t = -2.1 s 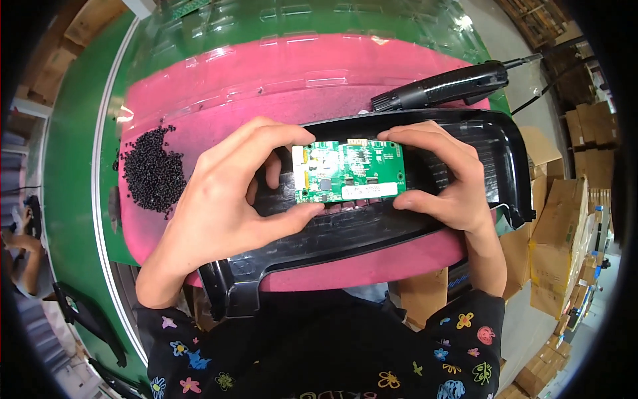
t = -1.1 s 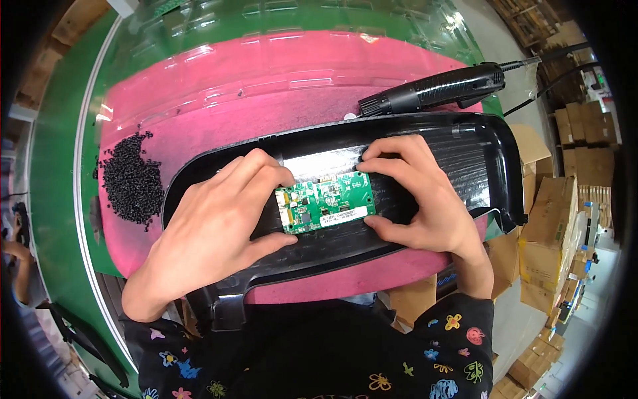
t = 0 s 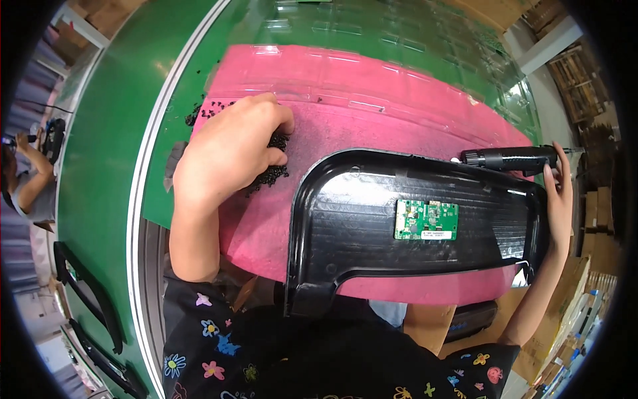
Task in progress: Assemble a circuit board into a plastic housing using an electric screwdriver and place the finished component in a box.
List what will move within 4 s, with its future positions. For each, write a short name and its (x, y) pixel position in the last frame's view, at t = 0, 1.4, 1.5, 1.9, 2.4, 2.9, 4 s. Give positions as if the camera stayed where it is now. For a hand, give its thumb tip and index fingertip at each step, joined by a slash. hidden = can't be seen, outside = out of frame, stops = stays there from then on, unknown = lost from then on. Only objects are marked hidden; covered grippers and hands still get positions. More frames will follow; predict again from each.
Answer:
black electric screwdriver: (510, 159) (530, 237) (529, 234) (520, 241) (546, 217) (547, 209) (526, 233)
left hand: (278, 144)/(284, 122) (401, 190)/(405, 179) (401, 196)/(405, 184) (403, 206)/(407, 193) (378, 207)/(399, 198) (367, 214)/(403, 212) (402, 208)/(406, 199)
right hand: (546, 166)/(554, 144) (580, 279)/(603, 221) (579, 282)/(603, 224) (558, 293)/(594, 230) (583, 231)/(564, 190) (567, 210)/(547, 178) unknown

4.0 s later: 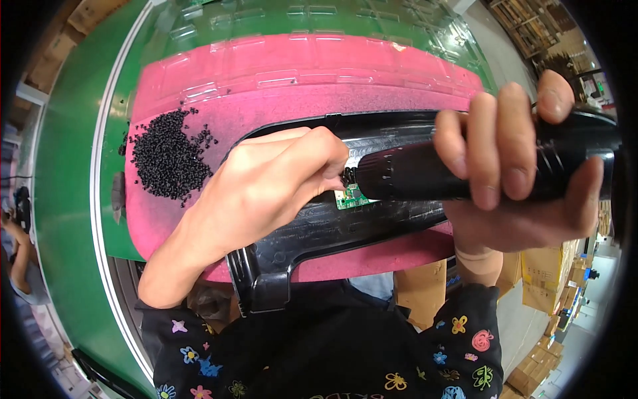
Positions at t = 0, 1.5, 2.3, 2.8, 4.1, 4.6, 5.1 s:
black plastic housing: (364, 209) (364, 209) (364, 209) (364, 209) (364, 209) (364, 209) (317, 201)
black electric screwdriver: (483, 165) (491, 211) (514, 171) (511, 164) (483, 231) (479, 201) (461, 205)
left hand: (330, 175)/(324, 165) (347, 220)/(347, 180) (316, 242)/(336, 233) (316, 240)/(333, 227) (336, 206)/(333, 198) (338, 195)/(342, 150) (222, 89)/(195, 63)

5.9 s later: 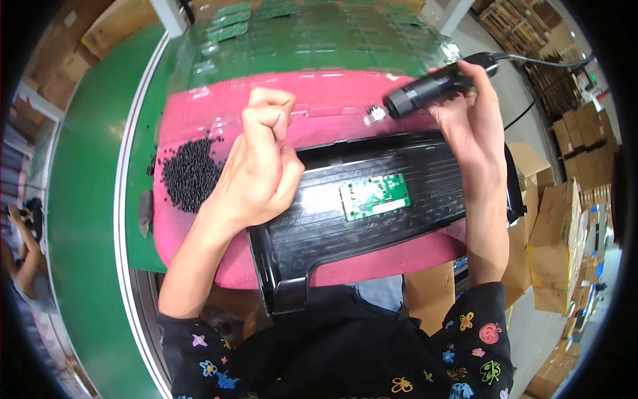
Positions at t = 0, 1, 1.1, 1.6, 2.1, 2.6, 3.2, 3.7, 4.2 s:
green circuit board: (376, 197) hidden hidden hidden hidden (112, 332) stops
black plastic housing: (379, 199) hidden hidden hidden hidden (109, 327) stops
black plastic housing: hidden (468, 254) (462, 252) (470, 252) (535, 214) (425, 210) (404, 205) (396, 206) (394, 207)
right hand: (462, 63)/(453, 70) (449, 268)/(452, 269) (431, 270)/(440, 278) (445, 266)/(446, 276) (493, 279)/(502, 277) (515, 253)/(512, 245) (320, 18)/outside (301, 13)/outside (292, 12)/outside

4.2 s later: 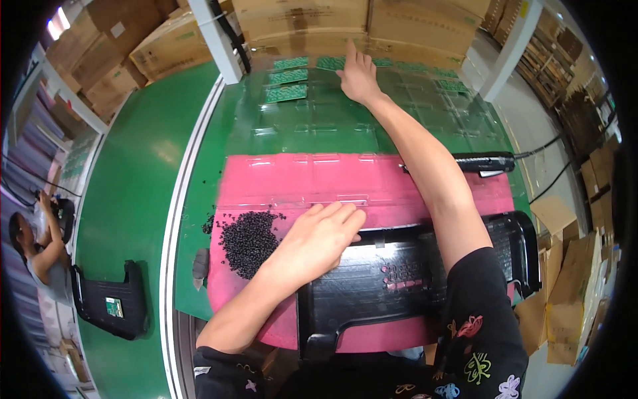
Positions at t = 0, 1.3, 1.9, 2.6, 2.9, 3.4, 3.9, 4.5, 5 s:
black electric screwdriver: (469, 163) (469, 163) (469, 163) (469, 163) (469, 163) (465, 152) (475, 249) (461, 266) (475, 219)
black plastic housing: (414, 271) (388, 262) stops
green circuit board: hidden (407, 268) (397, 272) (388, 254) stops
left hand: (356, 237)/(350, 228) (371, 288)/(387, 248) (365, 293)/(377, 260) (365, 259)/(363, 238) (267, 202)/(264, 195) (269, 197)/(261, 194) (364, 255)/(368, 250) stops
right hand: (341, 73)/(352, 40) (431, 284)/(440, 246) (422, 286)/(427, 254) (439, 273)/(454, 223) (459, 154)/(465, 132) (463, 134)/(476, 115) (559, 238)/(524, 208) (528, 316)/(514, 251) (504, 212)/(461, 192)

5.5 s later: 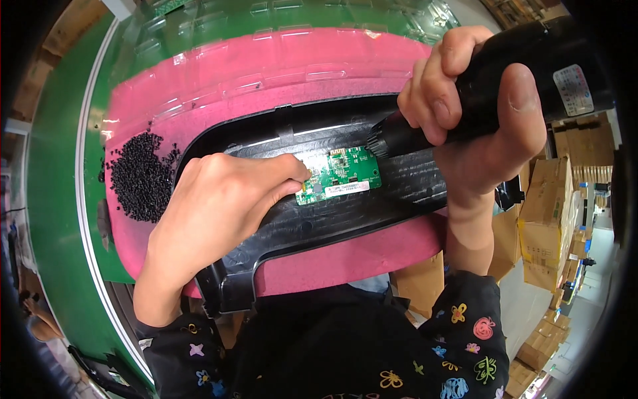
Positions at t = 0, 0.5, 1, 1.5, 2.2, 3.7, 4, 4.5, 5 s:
black electric screwdriver: (483, 92) (484, 137) (479, 214) (445, 130) (397, 59) (379, 195) (413, 214) (507, 163) (507, 138)
left hand: (287, 185)/(291, 178) (292, 182)/(296, 175) (304, 202)/(303, 186) (266, 131)/(259, 134) (280, 160)/(271, 147) (290, 169)/(278, 154) (299, 197)/(290, 177) (297, 232)/(287, 108) (209, 123)/(200, 95)
right hand: (536, 74)/(450, 53) (603, 147)/(514, 77) unknown

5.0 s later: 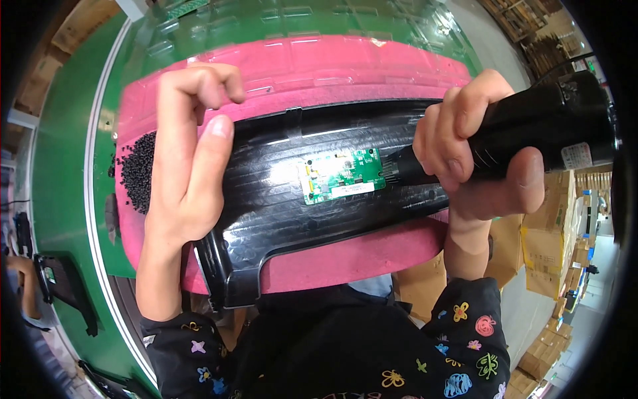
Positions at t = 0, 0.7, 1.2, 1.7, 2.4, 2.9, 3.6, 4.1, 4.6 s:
black electric screwdriver: (498, 138) (415, 40) stops
black plastic housing: (347, 180) (347, 202) (262, 218) (45, 180) (38, 202) stops
green circuit board: (342, 176) (369, 188) (303, 153) (40, 201) (46, 197) stops
black plastic housing: hidden hidden hidden hidden hidden (506, 273) hidden hidden (471, 160)
left hand: (223, 123)/(216, 96) (301, 159)/(289, 149) (196, 147)/(180, 132) (47, 219)/(48, 202) (56, 157)/(62, 145) unknown
right hand: (541, 167)/(455, 114) (497, 76)/(478, 60) unknown

